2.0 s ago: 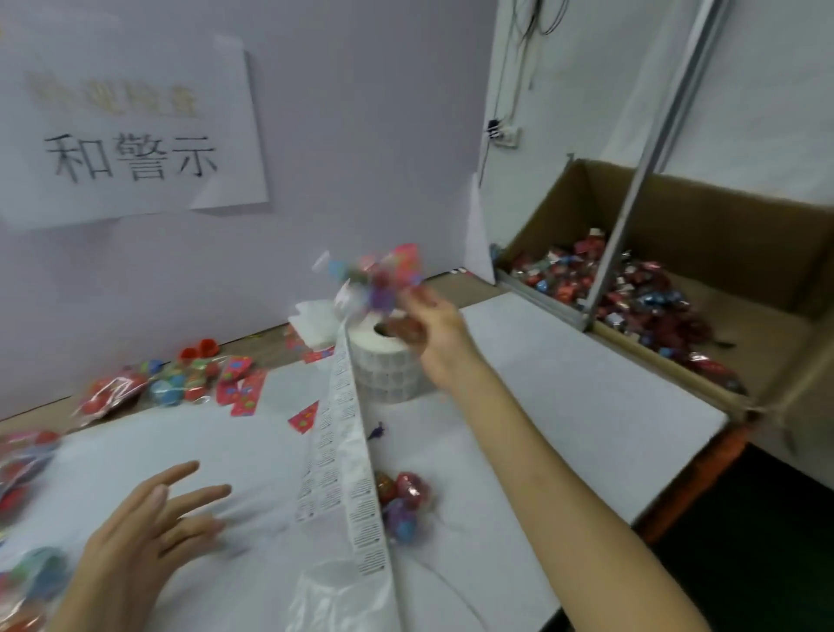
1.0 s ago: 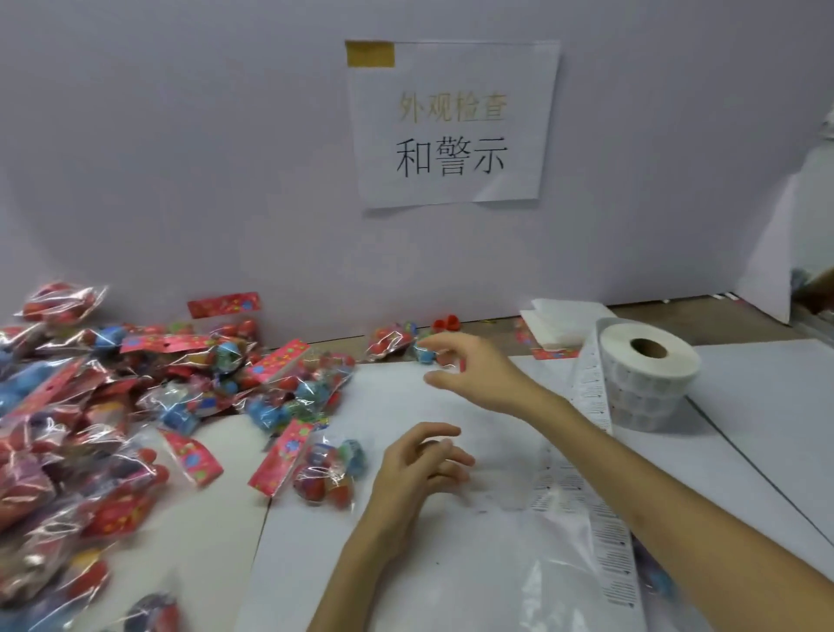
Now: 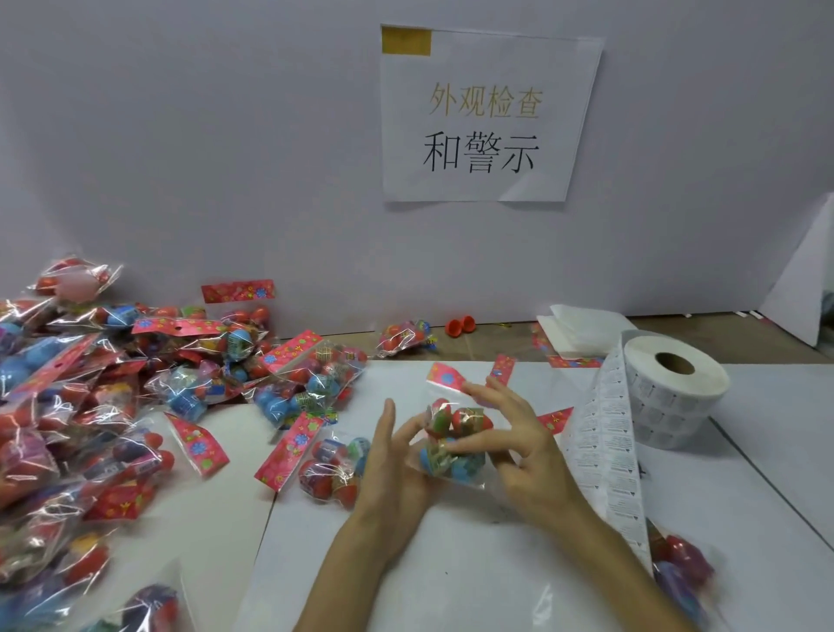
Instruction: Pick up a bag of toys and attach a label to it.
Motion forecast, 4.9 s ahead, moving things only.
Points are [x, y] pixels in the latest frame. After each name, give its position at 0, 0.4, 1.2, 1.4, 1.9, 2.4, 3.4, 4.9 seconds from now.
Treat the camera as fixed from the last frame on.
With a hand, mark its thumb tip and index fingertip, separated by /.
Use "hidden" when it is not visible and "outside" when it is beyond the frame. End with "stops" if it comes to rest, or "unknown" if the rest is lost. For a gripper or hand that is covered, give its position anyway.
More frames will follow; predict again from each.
bag of toy eggs with red header: [455, 437] [459, 436] [475, 472] [474, 472] [473, 467] [473, 449] [477, 471] [434, 428]
left hand: [405, 398]/[454, 412] [442, 417]/[461, 419] [463, 437]/[470, 450] [467, 445]/[468, 445] [463, 437]/[464, 451] [479, 472]/[471, 433] [462, 440]/[466, 447] [450, 442]/[424, 415]
right hand: [490, 449]/[444, 438] [497, 407]/[508, 384] [476, 431]/[478, 441] [474, 430]/[473, 436] [484, 434]/[488, 452] [485, 424]/[490, 441] [476, 434]/[490, 452] [576, 394]/[575, 383]

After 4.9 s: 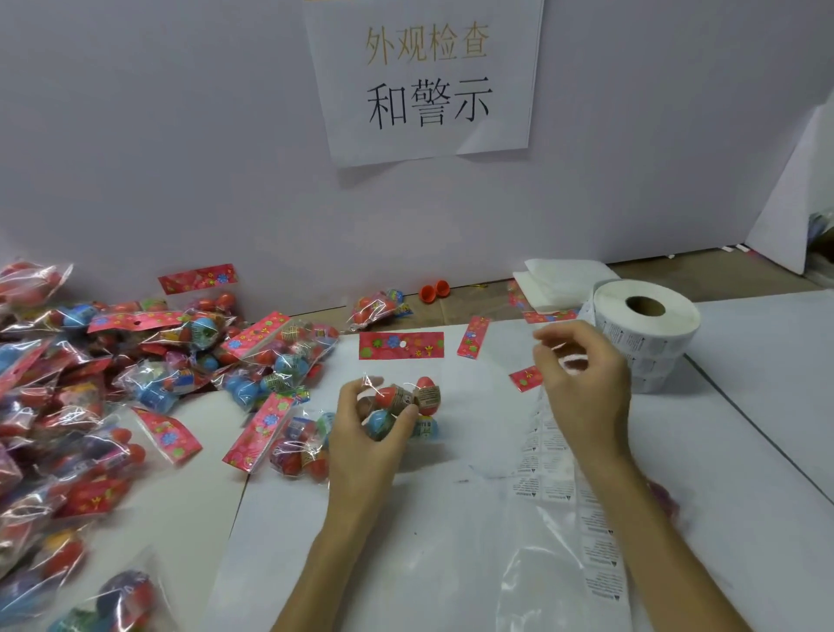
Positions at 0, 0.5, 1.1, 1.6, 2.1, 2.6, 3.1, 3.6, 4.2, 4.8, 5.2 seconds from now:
bag of toy eggs with red header: [397, 396] [397, 411] [397, 411] [397, 411] [397, 411] [397, 411] [397, 411] [397, 411] [397, 411] [397, 411] [424, 400]
white label strip on a roll: [547, 450] [532, 444] [525, 425] [510, 428] [498, 434] [503, 444] [524, 449] [566, 422] stops
small white warning sticker: hidden hidden [486, 439] [482, 427] [478, 428] [482, 425] [492, 402] [475, 390] [462, 390] [462, 352] [474, 363]
left hand: [415, 409]/[388, 384] [414, 403]/[386, 364] [492, 470]/[474, 409] [488, 449]/[468, 402] [478, 448]/[470, 406] [480, 449]/[474, 407] [496, 475]/[484, 411] [477, 436]/[483, 393] [463, 419]/[468, 389] [386, 402]/[378, 372] [417, 421]/[411, 386]
right hand: [538, 348]/[534, 337] [528, 368]/[559, 333] [546, 350]/[558, 321] [481, 436]/[468, 423] [470, 436]/[472, 426] [477, 428]/[475, 428] [490, 399]/[486, 396] [470, 396]/[470, 371] [468, 398]/[464, 385] [446, 418]/[453, 351] [448, 403]/[473, 361]

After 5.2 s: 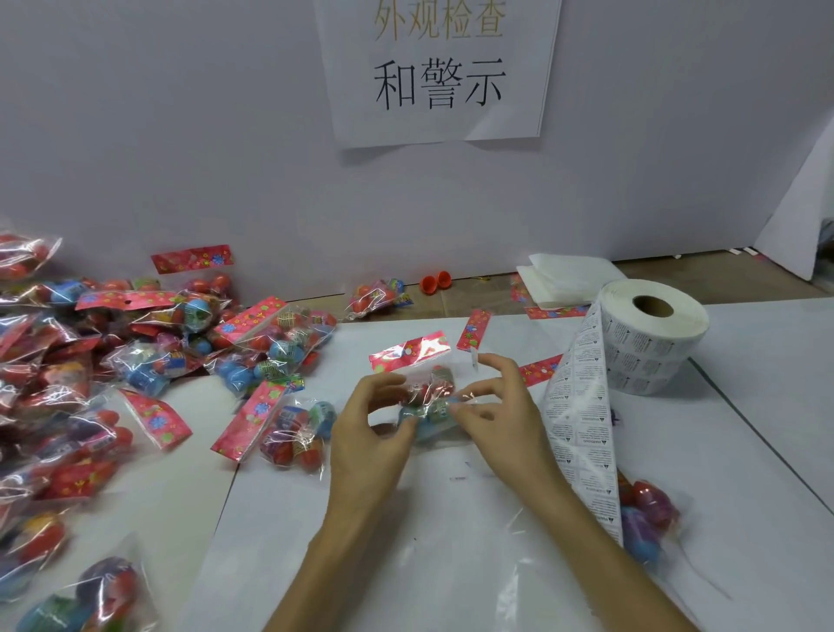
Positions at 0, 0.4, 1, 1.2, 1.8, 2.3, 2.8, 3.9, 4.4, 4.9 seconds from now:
bag of toy eggs with red header: [422, 394] [413, 372] [366, 384] [361, 382] [363, 380] [356, 380] [347, 383] [367, 382] [397, 381] [404, 388]
small white warning sticker: [474, 357] [480, 336] [430, 365] [409, 379] [408, 374] [402, 375] [390, 377] [411, 382] [435, 405] [445, 412]
left hand: [414, 415]/[409, 379] [426, 397]/[409, 378] [398, 393]/[388, 382] [391, 392]/[390, 378] [393, 389]/[387, 376] [393, 389]/[387, 371] [381, 390]/[377, 375] [400, 390]/[400, 378] [435, 408]/[413, 384] [442, 430]/[416, 384]
right hand: [446, 397]/[473, 355] [452, 392]/[484, 337] [459, 382]/[433, 367] [443, 398]/[410, 381] [437, 403]/[407, 373] [425, 413]/[400, 371] [408, 429]/[392, 375] [442, 407]/[413, 349] [432, 391]/[437, 385] [445, 390]/[439, 405]

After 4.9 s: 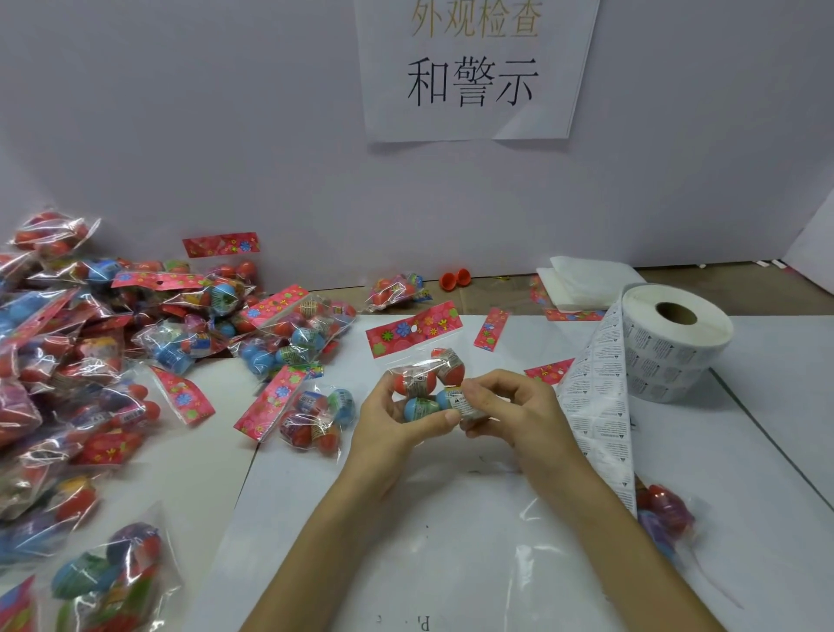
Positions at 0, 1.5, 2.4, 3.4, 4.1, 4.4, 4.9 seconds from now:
bag of toy eggs with red header: [426, 378] [420, 381] [423, 379] [457, 412] hidden hidden hidden
small white warning sticker: [463, 405] [452, 408] [454, 405] [477, 451] hidden hidden hidden
left hand: [459, 422]/[434, 377] [445, 403]/[426, 377] [455, 415]/[433, 384] [471, 426]/[459, 404] unknown
right hand: [465, 384]/[458, 398] [444, 396]/[455, 404] [458, 388]/[456, 404] [466, 384]/[460, 385] unknown

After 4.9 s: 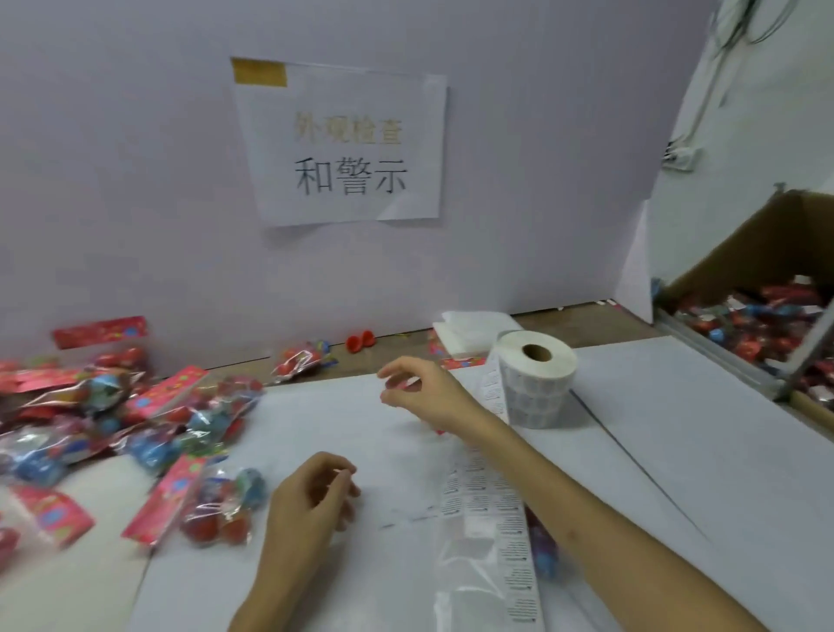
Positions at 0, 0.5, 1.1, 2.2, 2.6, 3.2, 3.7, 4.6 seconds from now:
bag of red toy eggs with blue header: [300, 361] [294, 362] [326, 397] [358, 475] [351, 495] [337, 494] [351, 490] [346, 488]
left hand: [342, 475]/[353, 476] [339, 468]/[348, 467] [296, 430]/[303, 437] [354, 483]/[339, 458] [352, 463]/[353, 473] [331, 455]/[335, 457] [349, 463]/[351, 456] [318, 439]/[331, 440]
right hand: [380, 393]/[378, 377] [305, 378]/[311, 342] [345, 383]/[342, 364] [359, 445]/[361, 456] [356, 460]/[363, 471] [351, 464]/[365, 472] [370, 459]/[376, 461] [355, 463]/[365, 470]

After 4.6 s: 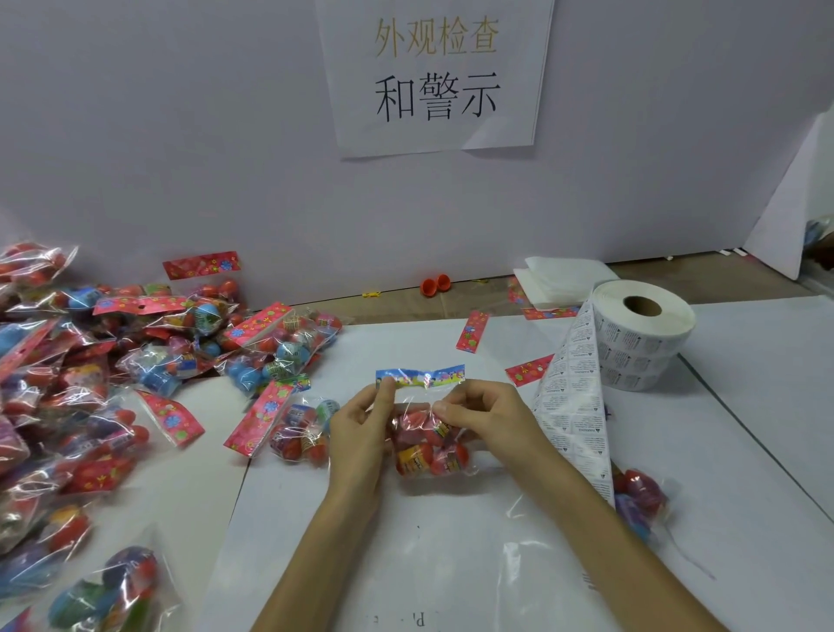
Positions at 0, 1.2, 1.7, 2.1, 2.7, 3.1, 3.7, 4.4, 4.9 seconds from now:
bag of red toy eggs with blue header: [427, 430] [447, 413] [424, 407] [404, 377] stops
white label strip on a roll: [572, 417] [572, 417] [572, 417] [548, 438] [500, 399] [458, 402] [442, 409] [440, 411] [446, 407]
left hand: [396, 378]/[408, 381] [435, 410]/[432, 392] [418, 401]/[381, 364] [430, 406]/[430, 388] [469, 419]/[452, 390] [475, 440]/[482, 416] [450, 417]/[456, 405] [451, 424]/[458, 409] [455, 422]/[455, 400]
right hand: [432, 405]/[441, 414] [450, 395]/[454, 395] [541, 352]/[545, 329] [548, 355]/[600, 319] [511, 349]/[496, 343] [470, 369]/[454, 364] [440, 418]/[447, 392] [443, 427]/[448, 398] [447, 416]/[449, 408]

